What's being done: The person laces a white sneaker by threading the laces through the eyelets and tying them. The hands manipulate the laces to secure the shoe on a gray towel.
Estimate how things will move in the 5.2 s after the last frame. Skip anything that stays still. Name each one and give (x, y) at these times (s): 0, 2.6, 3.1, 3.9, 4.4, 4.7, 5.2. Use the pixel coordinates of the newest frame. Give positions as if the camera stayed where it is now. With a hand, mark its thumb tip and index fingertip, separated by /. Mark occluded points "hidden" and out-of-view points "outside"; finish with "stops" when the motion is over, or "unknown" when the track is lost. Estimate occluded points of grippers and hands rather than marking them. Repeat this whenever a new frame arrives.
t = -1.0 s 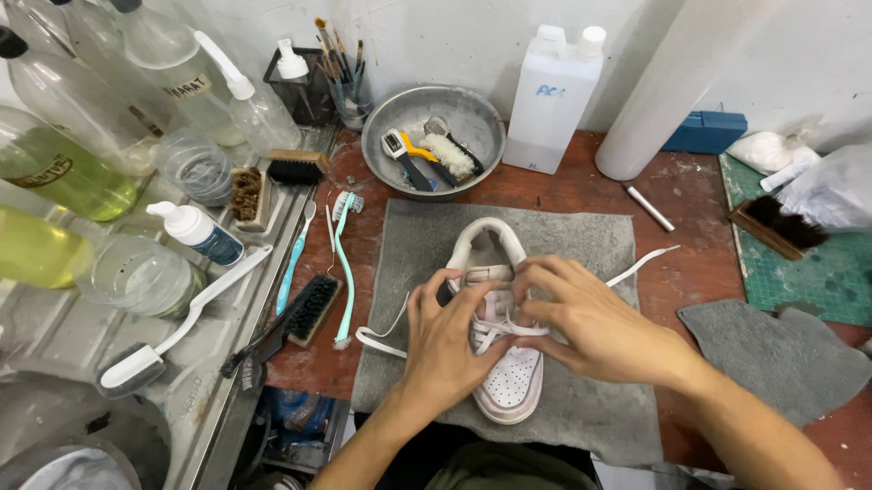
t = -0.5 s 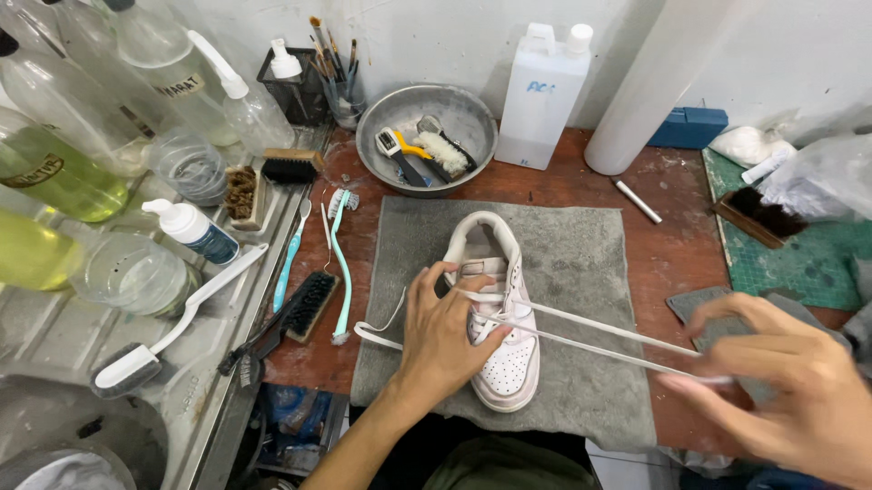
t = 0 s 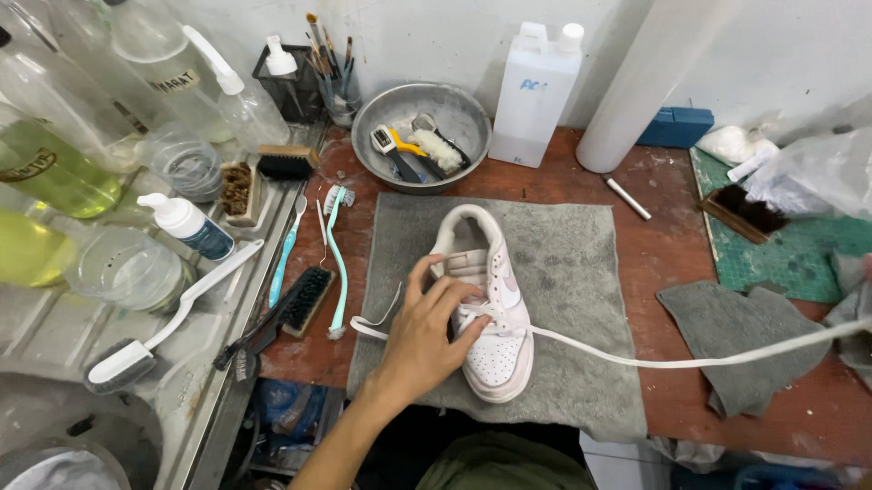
white sneaker: (485, 304) (496, 307) (495, 307) (502, 307) stops
white shoelace: (572, 344) hidden (463, 338) (512, 331) (580, 330) (524, 330) (517, 325)
left hand: (489, 332)/(480, 306) (479, 324)/(461, 312) (459, 324)/(451, 339) (523, 366)/(513, 280) (522, 346)/(514, 302) (520, 316)/(519, 309) (507, 317)/(508, 310)

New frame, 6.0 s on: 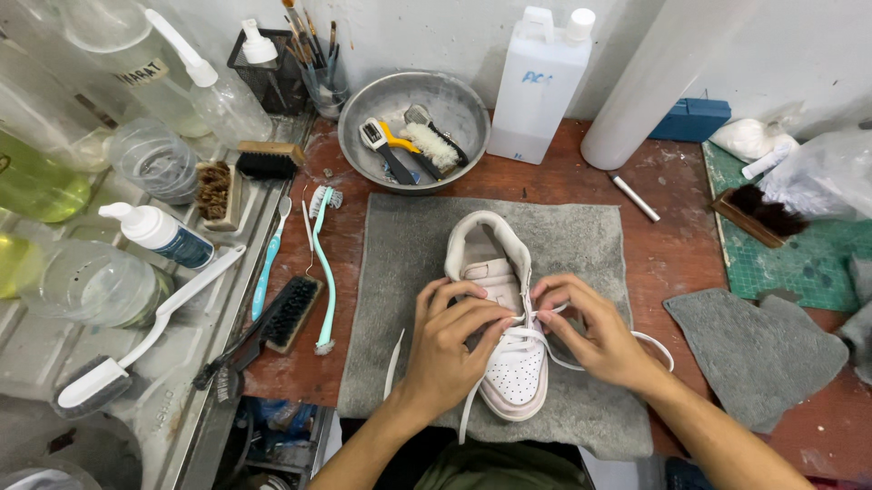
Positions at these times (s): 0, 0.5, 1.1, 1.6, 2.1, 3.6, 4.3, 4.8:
left hand: (513, 328)/(513, 324) (521, 325)/(523, 323) (512, 326)/(515, 323) (517, 328)/(521, 323) (523, 327)/(525, 324) (521, 333)/(527, 327) (524, 331)/(525, 324) (529, 333)/(530, 324)
right hand: (545, 324)/(540, 324) (561, 316)/(561, 321) (537, 334)/(532, 316) (536, 322)/(535, 321) (544, 321)/(540, 319) (537, 325)/(531, 328) (541, 326)/(536, 336) (551, 324)/(549, 340)

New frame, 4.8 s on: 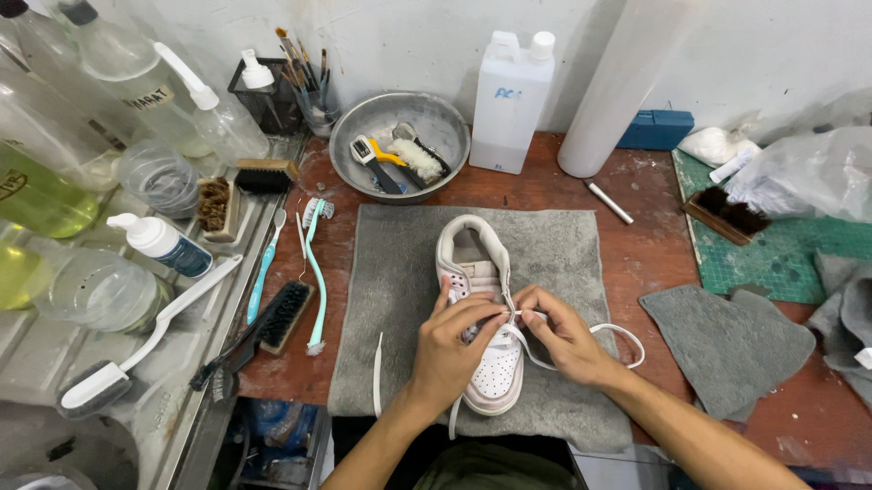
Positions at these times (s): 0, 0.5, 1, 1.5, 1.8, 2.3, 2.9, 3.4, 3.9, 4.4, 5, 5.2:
left hand: (506, 327)/(506, 317) (504, 323)/(504, 313) (493, 328)/(498, 318) (494, 325)/(496, 320) (499, 325)/(497, 321) (500, 325)/(501, 322) (492, 334)/(498, 326) (488, 326)/(494, 322) (490, 328)/(496, 323) (498, 325)/(503, 317) stops
right hand: (526, 318)/(526, 333) (517, 323)/(513, 320) (515, 324)/(512, 321) (515, 321)/(511, 320) (516, 322)/(511, 318) (520, 321)/(516, 323) (511, 321)/(512, 323) (517, 321)/(513, 329) (519, 320)/(515, 329) (525, 316)/(523, 329) (517, 323)/(516, 324) (517, 323)/(509, 323)

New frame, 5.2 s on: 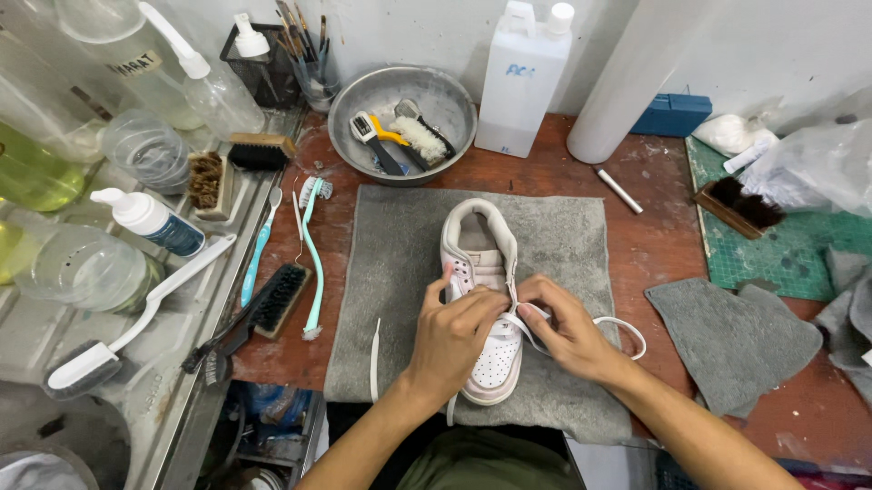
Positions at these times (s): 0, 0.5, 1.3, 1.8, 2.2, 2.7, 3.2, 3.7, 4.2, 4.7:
white sneaker: (485, 301) (486, 301) (480, 303) (477, 303) (474, 302) (486, 307) (483, 300) (486, 301) (474, 305) (469, 307)
white shoelace: (510, 320) (523, 331) (479, 324) (477, 323) (480, 345) (488, 336) (475, 335) (463, 335) (391, 359) (389, 372)
left hand: (506, 312)/(513, 308) (500, 318)/(512, 305) (474, 339)/(470, 308) (479, 358)/(474, 290) (474, 358)/(473, 288) (473, 339)/(478, 331) (464, 379)/(464, 361) (418, 384)/(413, 391) (291, 408)/(288, 418) (252, 449)/(262, 428)
right hand: (522, 313)/(513, 312) (562, 287)/(556, 300) (477, 339)/(485, 322) (477, 338)/(481, 331) (480, 379)/(493, 374) (484, 361)/(494, 349) (483, 358)/(492, 330) (494, 347)/(508, 313) (472, 354)/(488, 323) (469, 356)/(480, 327)

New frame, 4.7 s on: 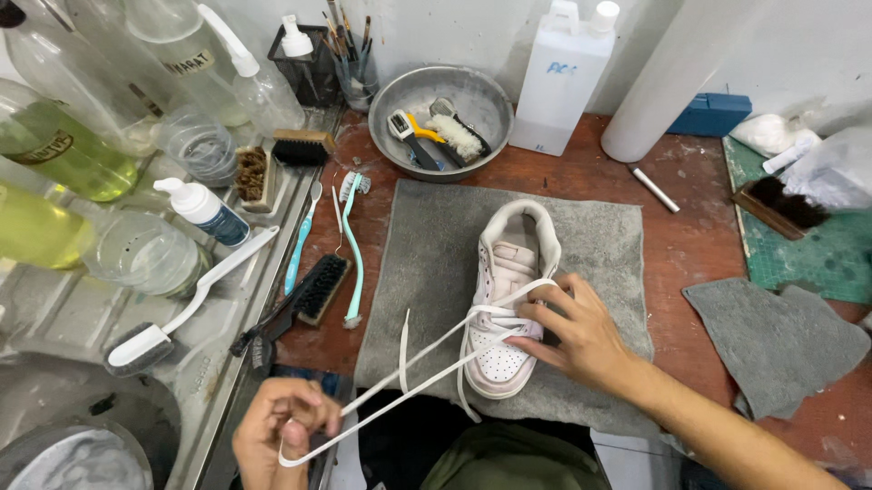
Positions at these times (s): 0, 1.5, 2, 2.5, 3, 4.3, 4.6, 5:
white shoelace: (433, 358) (491, 325) (489, 325) (485, 327) (486, 325) (480, 332) stops
left hand: (307, 425)/(312, 407) (489, 314)/(497, 287) (484, 320)/(476, 330) (482, 322)/(467, 334) (469, 313)/(481, 319) (481, 325)/(482, 314) (478, 323)/(477, 313) (465, 325)/(468, 318)
right hand: (508, 347)/(520, 318) (505, 305)/(508, 299) (503, 309)/(511, 305) (501, 313)/(508, 308) (498, 315)/(505, 310) (488, 321)/(493, 311) stops

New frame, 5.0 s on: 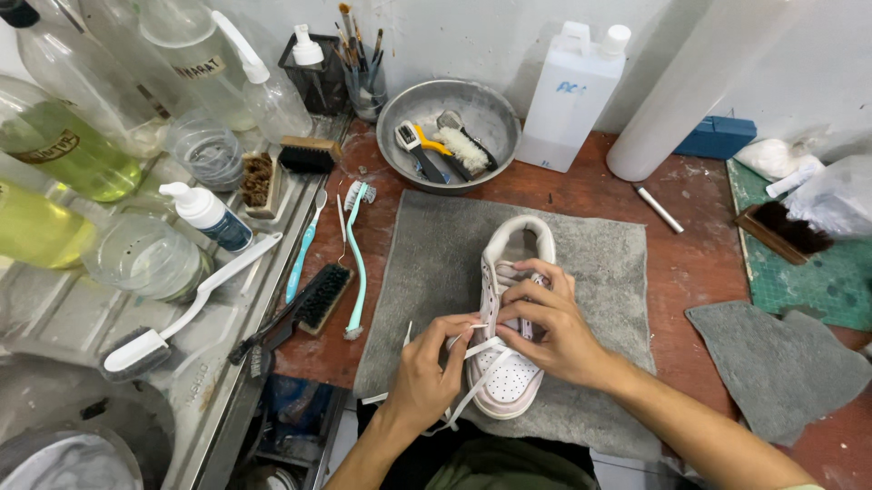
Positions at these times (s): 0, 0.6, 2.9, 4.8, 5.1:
white shoelace: (482, 350) (504, 355) hidden hidden hidden
left hand: (469, 344)/(472, 337) (528, 402)/(511, 314) (545, 391)/(525, 323) unknown
right hand: (494, 341)/(496, 330) (524, 366)/(526, 351) unknown

